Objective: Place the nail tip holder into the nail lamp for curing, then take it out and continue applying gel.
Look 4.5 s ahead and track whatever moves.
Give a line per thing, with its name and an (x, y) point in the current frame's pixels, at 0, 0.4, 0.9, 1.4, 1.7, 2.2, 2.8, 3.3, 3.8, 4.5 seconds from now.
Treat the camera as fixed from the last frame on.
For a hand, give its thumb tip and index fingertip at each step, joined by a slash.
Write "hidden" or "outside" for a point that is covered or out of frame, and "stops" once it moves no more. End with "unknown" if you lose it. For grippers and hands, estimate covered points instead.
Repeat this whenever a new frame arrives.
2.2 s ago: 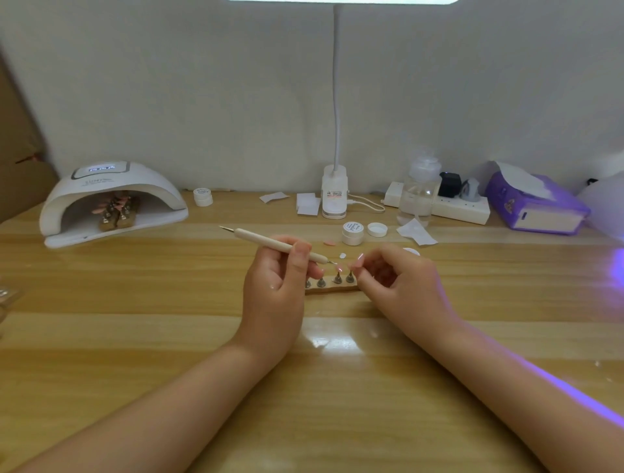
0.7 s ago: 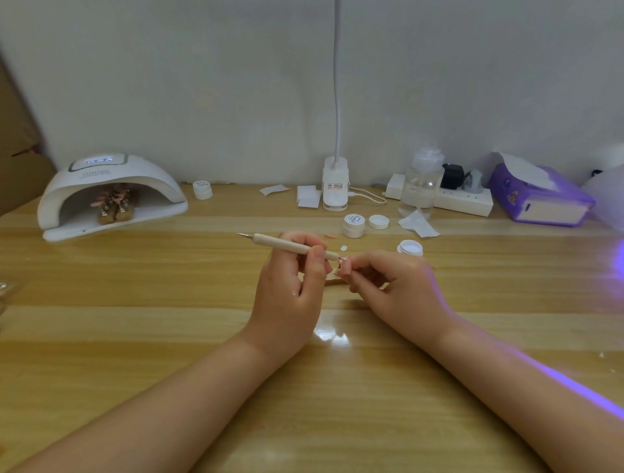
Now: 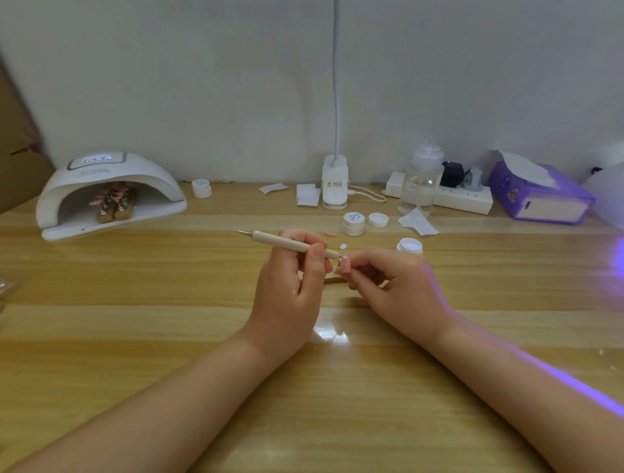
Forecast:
right hand: (346, 269)/(341, 265) (346, 269)/(341, 265) (351, 257)/(346, 257) stops

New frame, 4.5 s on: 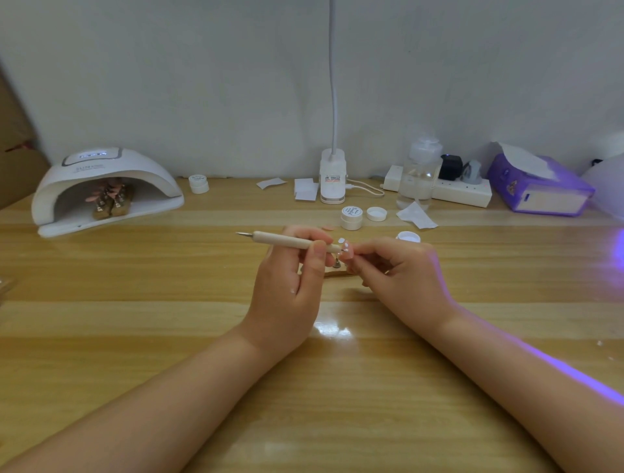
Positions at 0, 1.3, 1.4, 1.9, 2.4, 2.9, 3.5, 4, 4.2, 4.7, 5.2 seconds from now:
white dotting tool: (293, 242) (293, 243) (293, 243) (293, 243) (290, 242) (288, 240) (288, 240) (286, 238) (286, 238) (295, 242) (305, 241)
pink nail tip on metal stand: (347, 252) (347, 251) (348, 251) (347, 251) (347, 251) (372, 233) (365, 253) stops
open white gel jar: (409, 238) (409, 238) (409, 238) (409, 238) (409, 238) (409, 238) (409, 238) (409, 238) (405, 243) (378, 233) (352, 250)
right hand: (347, 255)/(342, 251) (347, 254)/(344, 252) (347, 254)/(344, 252) (347, 255)/(344, 252) (347, 254)/(343, 252) (366, 232)/(366, 238) (360, 251)/(362, 256) (403, 242)/(425, 225) (394, 248)/(412, 238) (374, 246)/(397, 226) (351, 260)/(371, 238)

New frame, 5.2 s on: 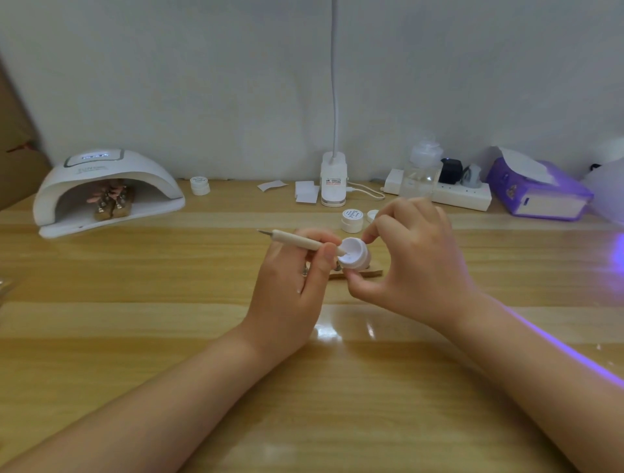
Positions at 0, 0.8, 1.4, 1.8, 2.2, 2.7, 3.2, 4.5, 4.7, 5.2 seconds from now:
white dotting tool: (307, 244) (291, 237) (271, 214) (270, 219) (274, 235) (269, 238) (269, 239) (302, 251) stops
pink nail tip on metal stand: (366, 258) (366, 258) (366, 258) (366, 258) (366, 258) (366, 258) (367, 256) (354, 252) stops
open white gel jar: (354, 254) (355, 247) (355, 248) (363, 235) (407, 241) stops
left hand: (331, 240)/(345, 239) (314, 232)/(330, 229) (285, 196)/(298, 222) (278, 200)/(295, 219) (290, 224)/(303, 231) (285, 228)/(298, 233) (284, 228)/(296, 235) (331, 245)/(341, 246) (331, 245)/(343, 247) (336, 243)/(343, 245)
right hand: (352, 263)/(372, 241) (345, 261)/(370, 242) (342, 262)/(366, 244) (350, 244)/(375, 232) (398, 240)/(417, 238) (390, 241)/(406, 228) (365, 257)/(364, 257) (355, 257)/(353, 257) stops

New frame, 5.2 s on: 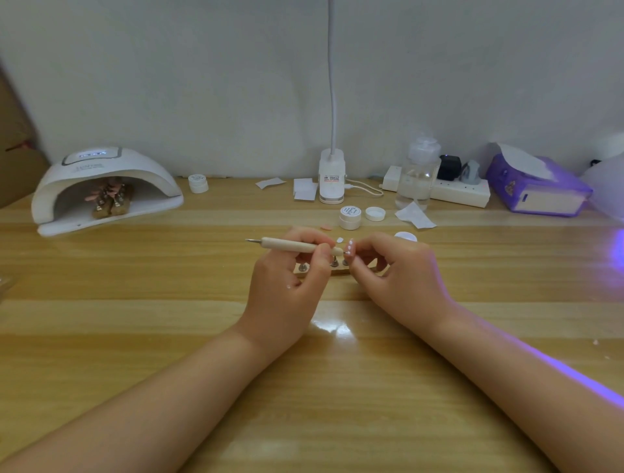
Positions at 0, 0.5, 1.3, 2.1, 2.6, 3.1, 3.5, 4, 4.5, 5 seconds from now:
white dotting tool: (298, 247) (298, 246) (298, 246) (297, 245) (298, 245) (291, 240) stops
pink nail tip on metal stand: (351, 249) (351, 248) (349, 250) (349, 250) (349, 251) (353, 245) (357, 241) (368, 250) (367, 253) (375, 249)
pink nail tip on metal stand: (345, 261) (345, 261) (345, 261) (345, 261) (345, 261) (345, 261) (345, 261) (345, 261) (346, 257) (356, 253)
left hand: (332, 239)/(339, 242) (326, 243)/(338, 244) (326, 237)/(337, 236) (324, 239)/(337, 238) (324, 238)/(337, 238) (319, 230)/(328, 223) (317, 231)/(328, 225) stops
right hand: (351, 253)/(349, 252) (352, 256)/(349, 253) (351, 256)/(348, 254) (351, 256)/(348, 253) (352, 256)/(349, 254) (355, 250)/(349, 249) (358, 243)/(354, 246) (369, 249)/(363, 255) (359, 253)/(366, 255) (365, 255)/(371, 245)

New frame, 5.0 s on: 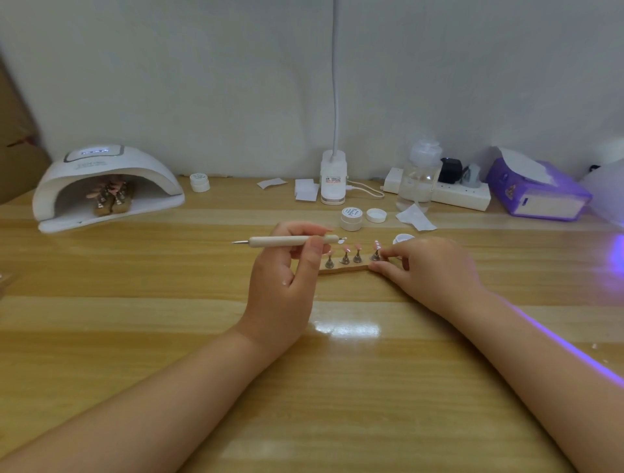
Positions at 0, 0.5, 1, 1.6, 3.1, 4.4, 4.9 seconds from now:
white dotting tool: (292, 241) (290, 241) (292, 241) (292, 234) (271, 214) (266, 236) (268, 237)
open white gel jar: (403, 241) (403, 241) (405, 245) (368, 237) (349, 253) hidden (409, 242)
left hand: (318, 234)/(329, 231) (319, 233)/(329, 230) (319, 234)/(329, 230) (320, 227)/(330, 226) (283, 199)/(299, 217) (280, 234)/(293, 235) (280, 234)/(295, 235)
right hand: (367, 256)/(372, 246) (384, 240)/(396, 254) (392, 255)/(411, 240) (361, 253)/(379, 232) (343, 266)/(364, 247) (368, 240)/(376, 247) (358, 247)/(358, 256)

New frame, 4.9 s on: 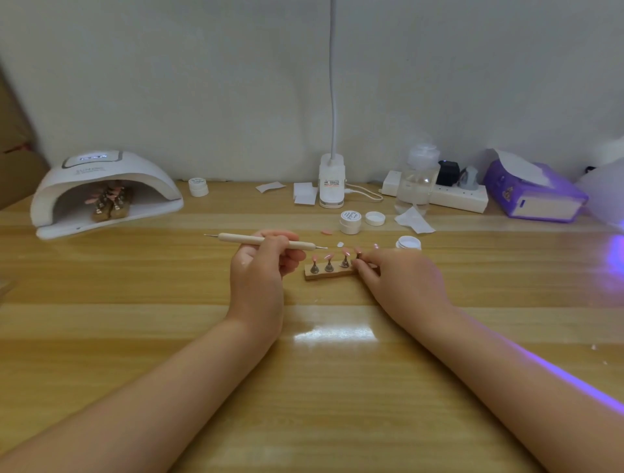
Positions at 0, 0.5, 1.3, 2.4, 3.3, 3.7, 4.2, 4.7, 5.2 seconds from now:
white dotting tool: (267, 242) (270, 235) (287, 245) (289, 245) (285, 244) (287, 247) stops
pink nail tip on metal stand: (358, 256) (349, 253) (342, 259) stops
left hand: (280, 238)/(295, 239) (291, 226)/(302, 235) (316, 242)/(329, 242) (314, 241)/(326, 243) (311, 238)/(324, 240) (314, 242)/(327, 244) (320, 241)/(331, 246) (315, 243)/(329, 247) (314, 241)/(329, 246)
right hand: (357, 251)/(358, 260) (347, 255)/(348, 261) (341, 264)/(334, 261) stops

